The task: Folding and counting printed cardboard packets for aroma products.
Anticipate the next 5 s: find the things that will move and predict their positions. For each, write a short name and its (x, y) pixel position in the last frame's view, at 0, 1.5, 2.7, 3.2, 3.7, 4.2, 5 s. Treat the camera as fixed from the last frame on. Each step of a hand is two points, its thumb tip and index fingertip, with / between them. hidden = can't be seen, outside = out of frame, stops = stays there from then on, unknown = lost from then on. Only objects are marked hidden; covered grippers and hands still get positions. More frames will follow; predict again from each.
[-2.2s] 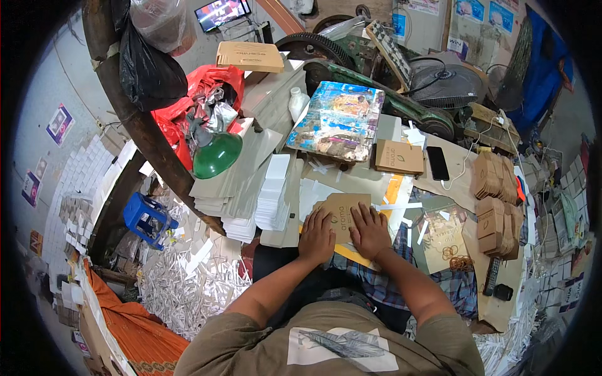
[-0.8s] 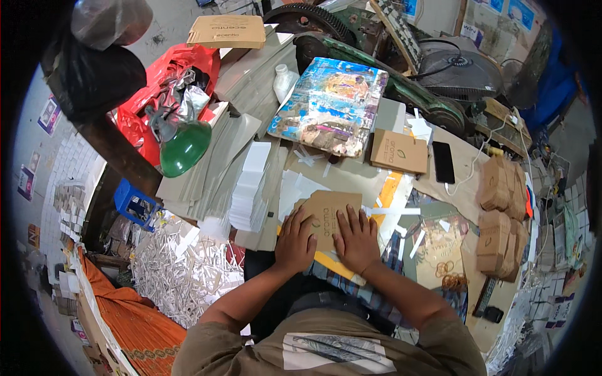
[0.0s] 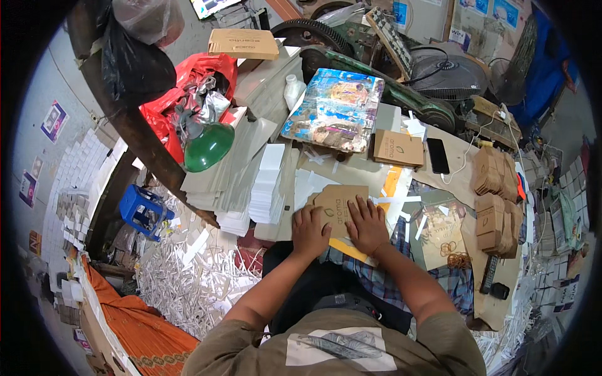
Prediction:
right hand: (349, 224)/(351, 202) (345, 227)/(358, 203) (349, 227)/(361, 203) (365, 256)/(373, 253) (376, 272)/(385, 270) (341, 278)/(346, 275) (313, 281)/(316, 274)

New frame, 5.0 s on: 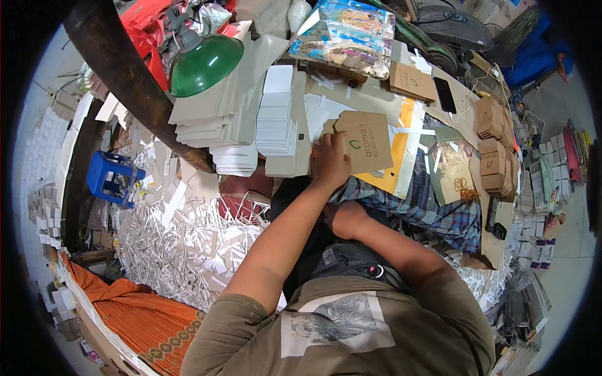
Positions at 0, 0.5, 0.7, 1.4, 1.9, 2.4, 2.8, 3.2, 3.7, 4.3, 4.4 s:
brown printed aroma cardboard packet: (363, 142) (363, 142) (363, 142) (363, 142) (363, 142) (360, 141) (367, 148) (367, 162) (354, 160) (369, 161) (369, 161)
left hand: (345, 157)/(343, 133) (345, 156)/(340, 128) (347, 154)/(340, 124) (343, 167)/(338, 151) (344, 164)/(341, 148) (342, 148)/(329, 131) (349, 136)/(354, 138) (349, 142)/(357, 141) (338, 161)/(339, 147) unknown
right hand: (330, 219)/(330, 210) (341, 223)/(332, 222) (369, 162)/(370, 148) (363, 174)/(370, 149) (361, 172)/(368, 147) (362, 161)/(374, 135) (376, 153)/(399, 132) (384, 155)/(385, 151) (346, 163)/(350, 137) (389, 187)/(393, 169) (390, 187)/(393, 169)

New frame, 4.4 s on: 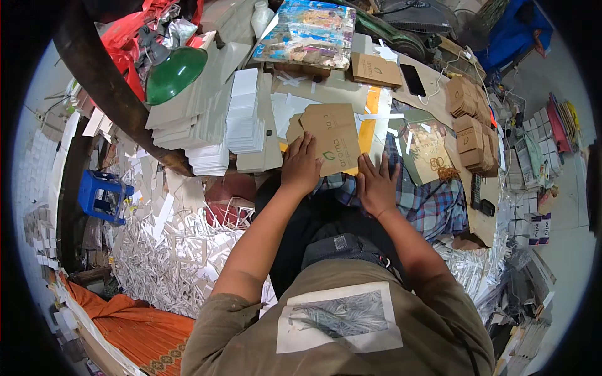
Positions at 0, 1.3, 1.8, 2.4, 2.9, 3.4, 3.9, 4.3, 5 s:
left hand: (319, 160)/(310, 137) (316, 140)/(313, 131) (318, 171)/(323, 162) (316, 172)/(317, 167) (317, 172)/(314, 146) (319, 171)/(321, 145) (311, 187)/(319, 168) (317, 194)/(320, 179) (317, 173)/(315, 166)
right hand: (359, 174)/(361, 156) (338, 139)/(340, 130) (339, 171)/(335, 161) (332, 162)/(327, 151) (335, 164)/(333, 142) (348, 141)/(351, 135) (347, 185)/(344, 171) (346, 186)/(344, 177) (341, 170)/(334, 148)

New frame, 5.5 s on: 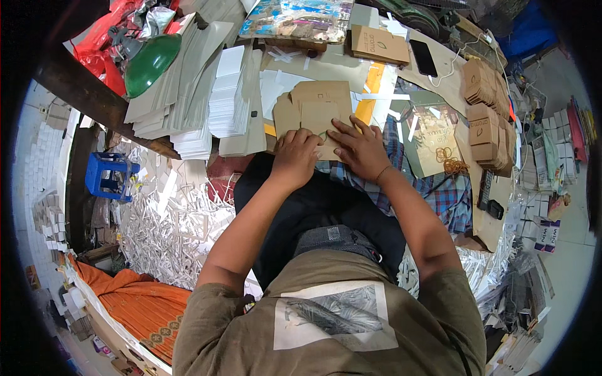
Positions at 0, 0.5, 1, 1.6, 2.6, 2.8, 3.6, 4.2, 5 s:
left hand: (313, 154)/(319, 143) (307, 143)/(300, 130) (302, 158)/(305, 136) (302, 147)/(304, 125) (315, 147)/(314, 137) (312, 149)/(312, 135) (313, 146)/(310, 133) (307, 145)/(312, 138) (309, 143)/(306, 132)
right hand: (338, 153)/(331, 134) (339, 142)/(340, 139) (327, 161)/(327, 150) (336, 150)/(340, 128) (327, 147)/(333, 139) (327, 146)/(334, 138) (334, 133)/(336, 124) (322, 152)/(322, 143) (321, 142)/(329, 139)

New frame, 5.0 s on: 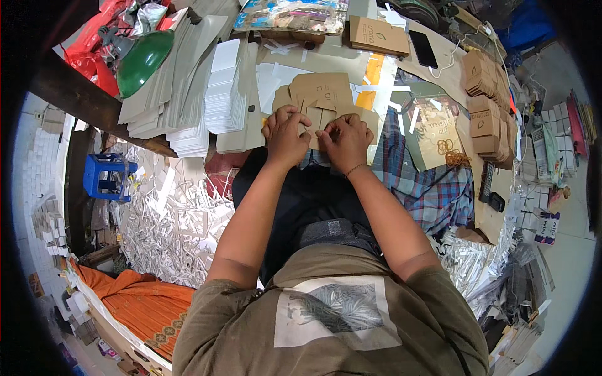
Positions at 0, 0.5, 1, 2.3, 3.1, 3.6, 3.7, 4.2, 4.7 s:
brown printed aroma cardboard packet: (320, 125) (330, 122) (323, 119) (326, 129) (323, 121) (403, 96) (418, 104) (421, 112) (421, 112)
brown printed aroma cardboard packet: (323, 93) (323, 93) (323, 93) (323, 93) (323, 93) (323, 93) (323, 93) (326, 108) (324, 114)
left hand: (309, 136)/(306, 125) (316, 119)/(326, 104) (307, 134)/(309, 125) (314, 165)/(314, 156) (313, 149)/(312, 143) (306, 136)/(295, 117) (308, 139)/(298, 117) (308, 130)/(295, 103) (307, 110)/(313, 112)
right hand: (321, 135)/(329, 132) (329, 134)/(336, 120) (336, 135)/(336, 124) (339, 167)/(338, 152) (326, 164)/(325, 154) (416, 121)/(423, 126) (430, 122)/(436, 126) (325, 146)/(330, 119) (330, 141)/(335, 115)

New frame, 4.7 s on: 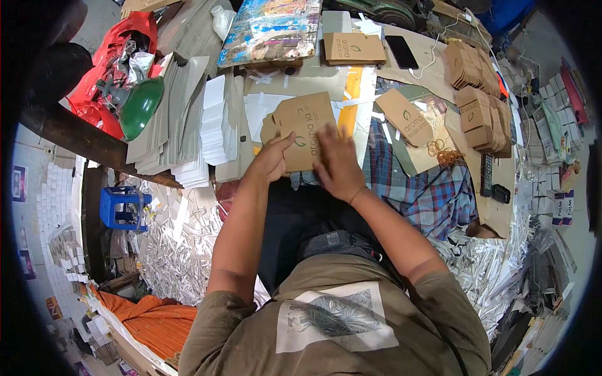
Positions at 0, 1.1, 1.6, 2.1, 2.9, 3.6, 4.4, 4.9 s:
brown printed aroma cardboard packet: (307, 135) (300, 149) (316, 146) (305, 156) (313, 140) (313, 145) stops
left hand: (296, 133)/(304, 133) (290, 159)/(289, 136) (297, 162)/(291, 137) (293, 166)/(292, 145) (311, 142)/(311, 127) (300, 179)/(310, 165) unknown
right hand: (320, 160)/(321, 134) (297, 155)/(297, 129) (338, 182)/(337, 160) (316, 146)/(313, 129) (333, 161)/(326, 150) (338, 173)/(330, 163) (334, 149)/(329, 125) (337, 127)/(341, 121)

